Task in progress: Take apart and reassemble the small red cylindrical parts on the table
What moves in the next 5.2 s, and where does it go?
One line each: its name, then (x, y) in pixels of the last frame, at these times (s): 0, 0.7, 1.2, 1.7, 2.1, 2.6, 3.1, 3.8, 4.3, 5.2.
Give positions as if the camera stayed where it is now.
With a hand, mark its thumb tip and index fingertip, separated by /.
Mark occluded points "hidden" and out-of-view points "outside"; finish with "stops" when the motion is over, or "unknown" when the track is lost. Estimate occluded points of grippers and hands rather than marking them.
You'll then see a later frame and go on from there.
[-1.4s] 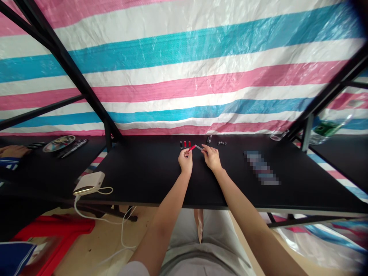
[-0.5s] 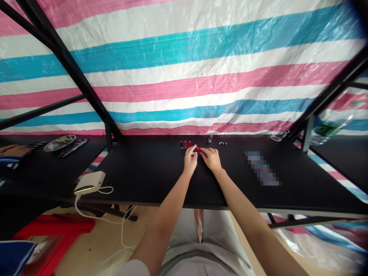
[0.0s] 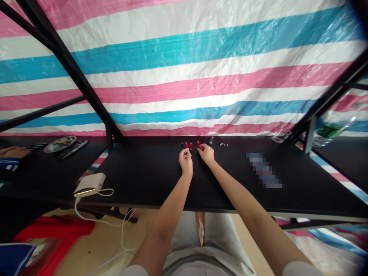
black cylindrical sleeve: (210, 141) (210, 141) (210, 138) (209, 140) (210, 146) (206, 156) (200, 155) (201, 154) (204, 155) (205, 152)
small metal clip: (212, 140) (212, 140) hidden hidden hidden hidden (205, 155) (206, 153) (206, 155) hidden
left hand: (189, 152)/(188, 149) (188, 153)/(189, 151) (188, 153)/(188, 151) (189, 153)/(189, 151) (194, 154)/(195, 152) (203, 160)/(207, 153) (200, 156)/(200, 154) (200, 155)/(200, 153) (202, 154)/(201, 154) (200, 155)/(199, 151)
right hand: (198, 149)/(198, 148) (198, 148)/(200, 148) (208, 141)/(213, 135) (207, 143)/(209, 139) (208, 148)/(209, 147) (206, 158)/(204, 157) (205, 156)/(203, 152) (209, 154)/(208, 152) (209, 154)/(208, 152) (206, 154)/(205, 152)

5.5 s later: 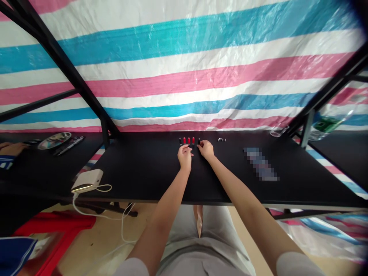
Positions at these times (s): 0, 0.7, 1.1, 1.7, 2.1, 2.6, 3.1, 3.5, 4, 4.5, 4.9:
red cylindrical sleeve: (185, 140) (185, 140) (185, 140) (180, 130) (179, 127) (181, 138) (182, 139) (183, 137) (187, 141) stops
black cylindrical sleeve: (199, 142) (194, 149) stops
left hand: (189, 148)/(188, 146) (189, 147)/(191, 148) (183, 145)/(181, 141) (181, 134)/(180, 130) (180, 131)/(181, 131) (182, 140)/(183, 140) (184, 140)/(185, 141) (185, 141)/(185, 136) (182, 153)/(180, 145) (182, 153)/(180, 144) (183, 146)/(176, 139)
right hand: (198, 145)/(199, 145) (205, 149)/(205, 146) (200, 145)/(199, 139) (190, 139)/(189, 136) (191, 138)/(190, 136) (193, 141)/(190, 140) (192, 141)/(190, 138) (186, 142)/(187, 142) (186, 144)/(187, 144) (189, 141)/(190, 138) (208, 142)/(206, 139)

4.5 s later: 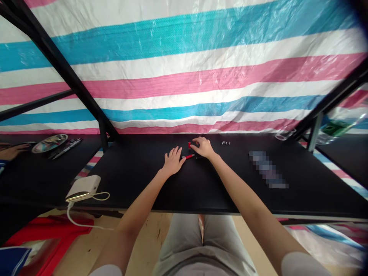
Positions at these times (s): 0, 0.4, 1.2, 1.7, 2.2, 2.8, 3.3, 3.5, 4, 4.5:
black cylindrical sleeve: (197, 157) (197, 157) (206, 164) (203, 162) (203, 162) (199, 161) (202, 163) (201, 163) (202, 161) (212, 141)
left hand: (185, 158)/(182, 149) (186, 151)/(179, 143) (186, 154)/(187, 151) (195, 155)/(195, 153) (195, 155)/(194, 154) (193, 154)/(192, 155) (198, 158)/(197, 156) (198, 159)/(198, 157) (196, 158)/(196, 155) (197, 161)/(200, 159)
right hand: (192, 145)/(193, 142) (213, 147)/(210, 143) (207, 160)/(205, 159) (202, 159)/(200, 156) (202, 159)/(198, 155) (201, 160)/(198, 157) (202, 160)/(198, 157) (200, 161)/(198, 159) (199, 157)/(198, 157) (209, 142)/(210, 142)

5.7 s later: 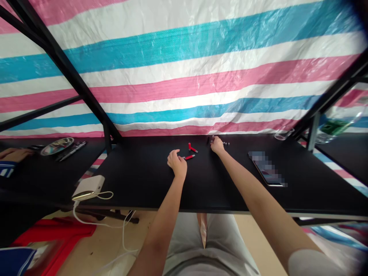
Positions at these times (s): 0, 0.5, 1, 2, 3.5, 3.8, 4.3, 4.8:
black cylindrical sleeve: (180, 159) (181, 156) (181, 153) (195, 155) (201, 156) (205, 148) (209, 141) (209, 140)
small metal clip: hidden hidden (185, 150) (201, 156) (216, 152) (219, 147) (215, 142) (214, 140)
left hand: (180, 158)/(181, 151) (179, 162)/(179, 155) (181, 156)/(183, 152) (194, 155)/(194, 152) (203, 157)/(202, 155) (207, 151)/(207, 149) (209, 143)/(209, 142) (210, 143)/(208, 142)
right hand: (212, 144)/(212, 139) (210, 150)/(210, 146) (207, 153)/(204, 150) (202, 156)/(200, 156) (215, 157)/(215, 156) (217, 152)/(218, 151) (214, 147)/(214, 146) (213, 144)/(213, 144)

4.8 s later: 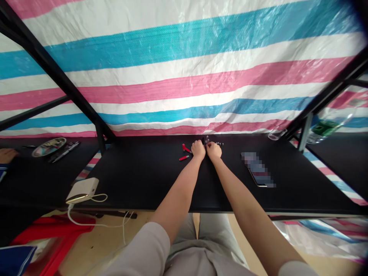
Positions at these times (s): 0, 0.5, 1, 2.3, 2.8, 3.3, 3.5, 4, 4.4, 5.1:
red cylindrical sleeve: (183, 158) (183, 158) (183, 158) (191, 158) (190, 158) (188, 159) (189, 160) (188, 159) (204, 148) (204, 146)
small metal clip: hidden hidden hidden hidden hidden (192, 160) (192, 160) (203, 152) (210, 148) (208, 145)
left hand: (203, 145)/(202, 144) (203, 144)/(201, 142) (196, 149)/(197, 148) (189, 161)/(190, 158) (187, 159)/(187, 157) (189, 161)/(186, 158) (189, 162)/(188, 158) (192, 160)/(191, 158) (204, 151)/(205, 150) (204, 148)/(205, 146)
right hand: (207, 146)/(207, 145) (207, 145)/(207, 144) (208, 151)/(209, 150) (197, 158)/(196, 161) (194, 160)/(192, 156) (193, 162)/(190, 159) (193, 162)/(191, 159) (205, 155)/(205, 154) (210, 150)/(210, 150) (207, 148)/(208, 148)

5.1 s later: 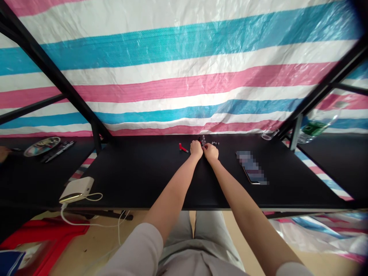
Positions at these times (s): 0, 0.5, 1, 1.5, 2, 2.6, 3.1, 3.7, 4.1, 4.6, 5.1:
red cylindrical sleeve: (180, 146) (180, 146) (180, 146) (180, 146) (180, 146) (180, 146) (180, 146) (180, 146) (180, 146) (180, 147) (186, 157)
red cylindrical sleeve: (184, 150) (184, 150) (184, 151) (184, 154) (184, 156) (189, 159) (198, 150) stops
small metal clip: hidden hidden hidden (188, 157) (188, 158) (202, 154) (204, 151) stops
left hand: (200, 147)/(201, 145) (197, 151)/(198, 151) (181, 156)/(182, 156) (186, 155)/(185, 152) (187, 156)/(186, 156) (192, 160)/(191, 158) (200, 151)/(201, 151) (200, 149)/(198, 149) (200, 152)/(198, 150) (185, 149)/(176, 143) (185, 154)/(184, 153)
right hand: (203, 147)/(204, 147) (203, 150)/(203, 151) (187, 152)/(188, 152) (190, 158)/(188, 159) (190, 160)/(190, 158) (204, 155)/(204, 155) (205, 152)/(205, 152) (204, 150)/(205, 151) (204, 151)/(206, 151) (194, 155)/(193, 155) (190, 158)/(188, 158)

